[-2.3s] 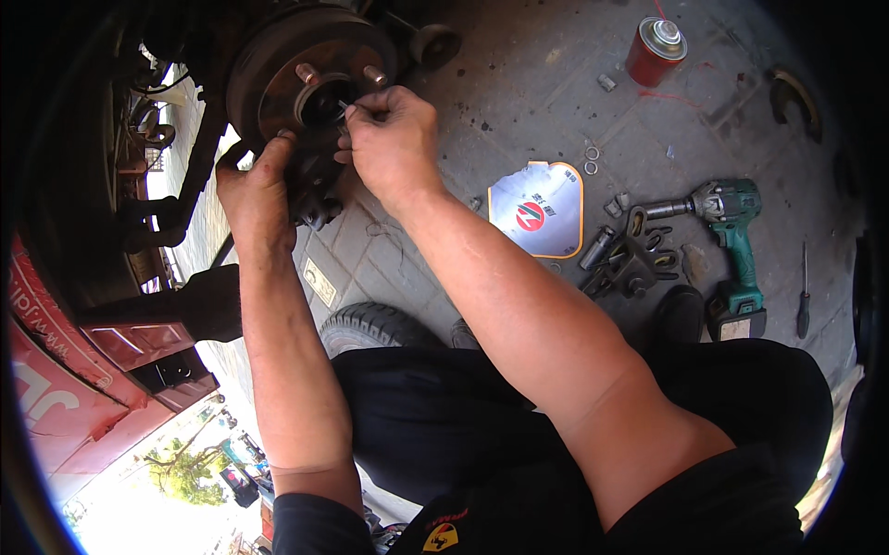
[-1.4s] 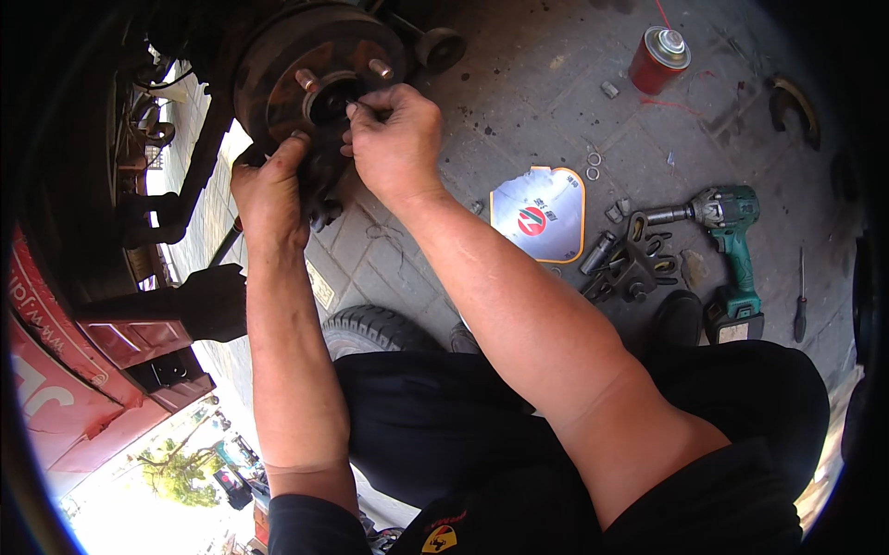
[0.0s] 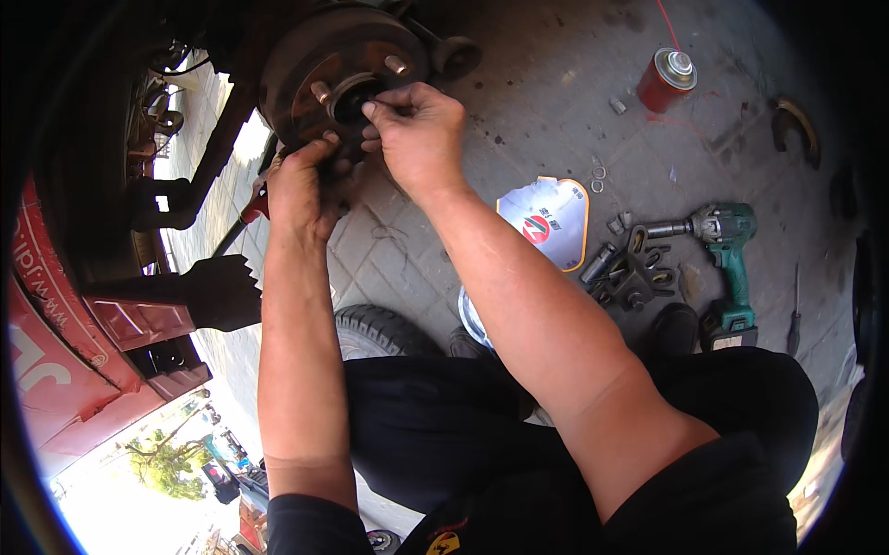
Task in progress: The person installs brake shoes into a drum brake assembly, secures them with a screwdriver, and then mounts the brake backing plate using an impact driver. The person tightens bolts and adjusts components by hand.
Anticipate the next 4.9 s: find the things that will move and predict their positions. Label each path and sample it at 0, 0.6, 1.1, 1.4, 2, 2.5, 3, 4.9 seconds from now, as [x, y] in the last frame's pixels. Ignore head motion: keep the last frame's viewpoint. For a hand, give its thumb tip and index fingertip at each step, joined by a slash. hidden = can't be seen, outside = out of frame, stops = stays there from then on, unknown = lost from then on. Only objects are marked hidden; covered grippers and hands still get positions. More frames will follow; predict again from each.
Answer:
left hand: [322, 134]/[332, 133] [315, 81]/[334, 89] [316, 92]/[331, 97] [314, 103]/[323, 96] [324, 100]/[323, 96] [326, 103]/[331, 104] [329, 114]/[338, 108] [355, 125]/[381, 115]
right hand: [365, 103]/[370, 102] [373, 113]/[370, 107] [367, 116]/[369, 113] [366, 113]/[369, 111] [408, 40]/[405, 76] [381, 45]/[382, 78] [365, 47]/[386, 79] [345, 68]/[386, 66]

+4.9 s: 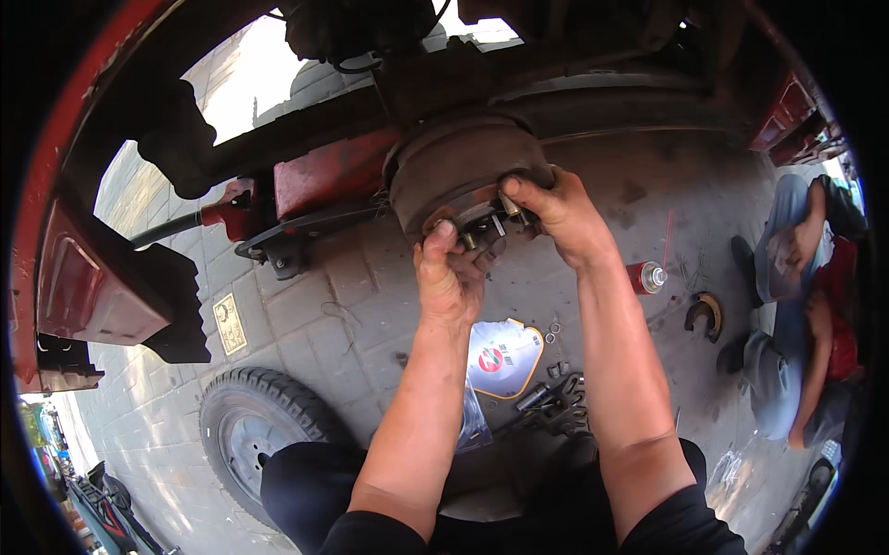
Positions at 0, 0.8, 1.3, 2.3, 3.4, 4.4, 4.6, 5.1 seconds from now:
small metal cotter pin: [497, 225] [497, 225] [493, 222] [497, 217] [484, 212] stops
left hand: [443, 223]/[454, 222] [429, 220]/[457, 194] [420, 211]/[451, 187] [416, 204]/[446, 178] [419, 202]/[444, 177] [425, 204]/[454, 176] stops
right hand: [496, 182]/[498, 192] [526, 205]/[543, 200] [482, 219]/[481, 221] [490, 214]/[492, 222] [479, 209]/[481, 214] [491, 224]/[502, 221] [488, 228]/[495, 212] [487, 226]/[495, 221]

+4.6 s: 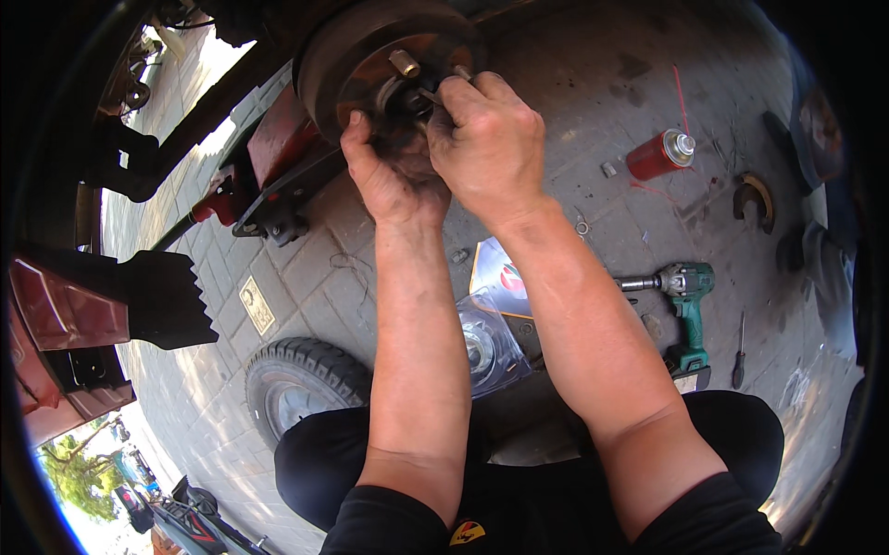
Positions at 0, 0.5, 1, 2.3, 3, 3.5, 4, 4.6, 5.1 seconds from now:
rusty brake drum with wheel studs: [390, 74] [379, 79] [372, 79] [384, 79] [399, 75] [440, 82] [449, 79] [427, 78] [390, 87]
black and orange screwdriver: [739, 357] [739, 357] [739, 357] [739, 357] [739, 357] [739, 357] [739, 357] [735, 351] [705, 243]
left hand: [346, 113]/[387, 83] [350, 109]/[389, 81] [354, 112]/[390, 81] [353, 114]/[391, 86] [348, 112]/[394, 97] [333, 114]/[382, 95] [328, 109]/[363, 86] [333, 113]/[384, 104] [332, 182]/[388, 159]
right hand: [440, 119]/[441, 98] [437, 115]/[440, 107] [431, 109]/[435, 100] [423, 110]/[424, 93] [633, 321]/[629, 284] [685, 303]/[699, 283] [615, 356]/[614, 306] [730, 357]/[735, 360] [571, 235]/[582, 212]

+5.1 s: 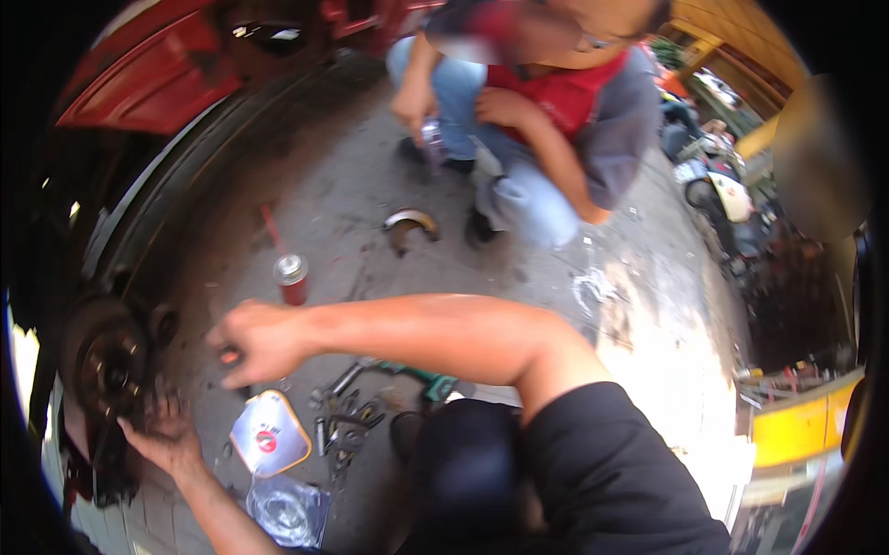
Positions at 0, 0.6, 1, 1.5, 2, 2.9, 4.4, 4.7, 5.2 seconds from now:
rusty brake drum with wheel studs: [108, 361] [108, 361] [107, 327] [112, 328] [113, 326] [114, 321] [121, 315] [110, 324] [112, 331]
black and orange screwdriver: [231, 357] [174, 376] [140, 376] [125, 360] [146, 369] [138, 395] [165, 331] [165, 376] [123, 385]
left hand: [122, 409]/[149, 376] [183, 375]/[196, 359] [111, 371]/[156, 346] [115, 371]/[151, 344] [113, 377]/[150, 347] [115, 352]/[89, 350] [114, 342]/[78, 332] [129, 354]/[78, 319] [146, 349]/[129, 318]
right hand: [240, 381]/[245, 360] [256, 332]/[259, 324] [208, 321]/[212, 303] [187, 295]/[180, 291] [209, 325]/[215, 311] [159, 371]/[155, 373] [177, 318]/[179, 324] [174, 363]/[174, 364] [213, 372]/[210, 368]

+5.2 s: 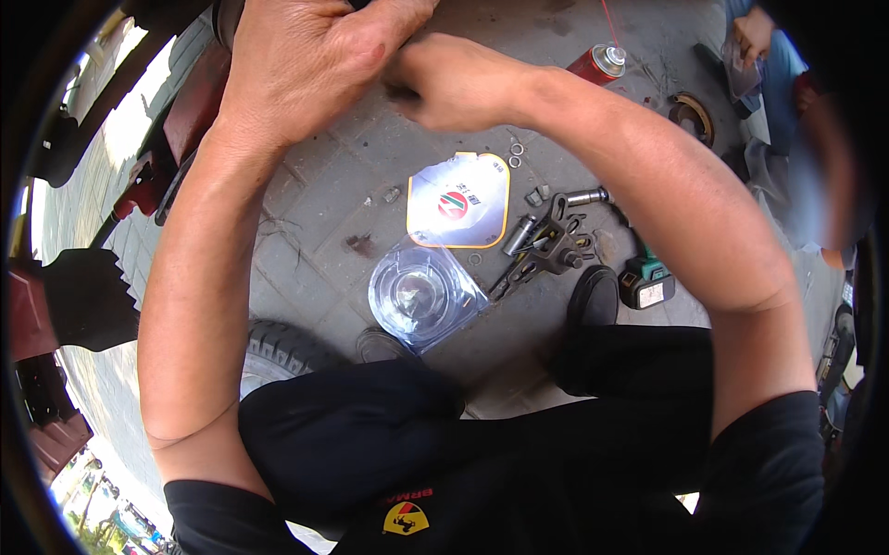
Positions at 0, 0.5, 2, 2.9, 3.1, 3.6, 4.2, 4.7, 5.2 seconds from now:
rusty brake drum with wheel studs: [226, 21] [226, 21] [226, 21] [226, 21] [226, 21] [226, 21] [226, 21] [226, 21] outside
black and orange screwdriver: [364, 4] outside [516, 63] [487, 61] [488, 63] [487, 55] [480, 64] [485, 83] [208, 40]
yellow-handled combination pliers: [514, 273] [514, 273] [539, 185] [636, 173] [634, 174] [638, 174] [580, 157] [527, 145] [477, 55]
metal three-jaw puller: [561, 243] [553, 236] [558, 130] stops
left hand: outside outside [572, 97]/[552, 59] [554, 99]/[527, 62] [523, 93]/[528, 71] [526, 85]/[527, 59] [510, 90]/[519, 66] [525, 109]/[523, 71] [274, 30]/[207, 24]
right hand: [429, 113]/[420, 110] [574, 274]/[543, 247] [588, 228]/[563, 215] [549, 196]/[606, 150] [550, 192]/[605, 147] [545, 191]/[610, 148] [508, 185]/[562, 136] [477, 161]/[514, 116] [480, 80]/[478, 32]

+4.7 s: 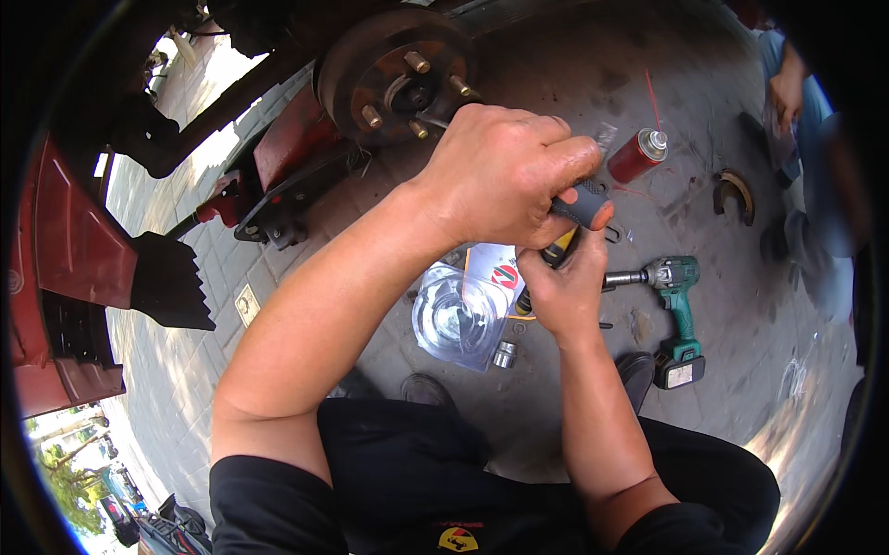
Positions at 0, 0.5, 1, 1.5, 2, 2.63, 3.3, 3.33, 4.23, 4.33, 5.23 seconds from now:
black and orange screwdriver: [531, 178] [307, 96] [320, 82] [533, 155] [526, 162] [519, 157] [517, 161] [525, 165] [313, 94] [306, 113] [263, 201]
yellow-handled combination pliers: [569, 229] [534, 138] [515, 162] [553, 263] [637, 266] [632, 263] [607, 249] [605, 246] [549, 140] [539, 243] [493, 369]
left hand: [563, 201]/[559, 170] [364, 100]/[306, 80] [366, 74]/[327, 61] [571, 190]/[565, 160] [570, 199]/[550, 169] [565, 194]/[544, 159] [553, 191]/[547, 167] [558, 199]/[551, 170] [357, 101]/[308, 77] [352, 111]/[311, 97] [286, 204]/[274, 195]
right hand: [523, 242]/[558, 204] [533, 168]/[535, 120] [510, 203]/[516, 170] [534, 223]/[541, 198] [572, 265]/[611, 236] [559, 257]/[603, 230] [541, 252]/[583, 225] [541, 248]/[584, 220] [548, 178]/[551, 165] [546, 259]/[545, 247] [619, 253]/[606, 227]

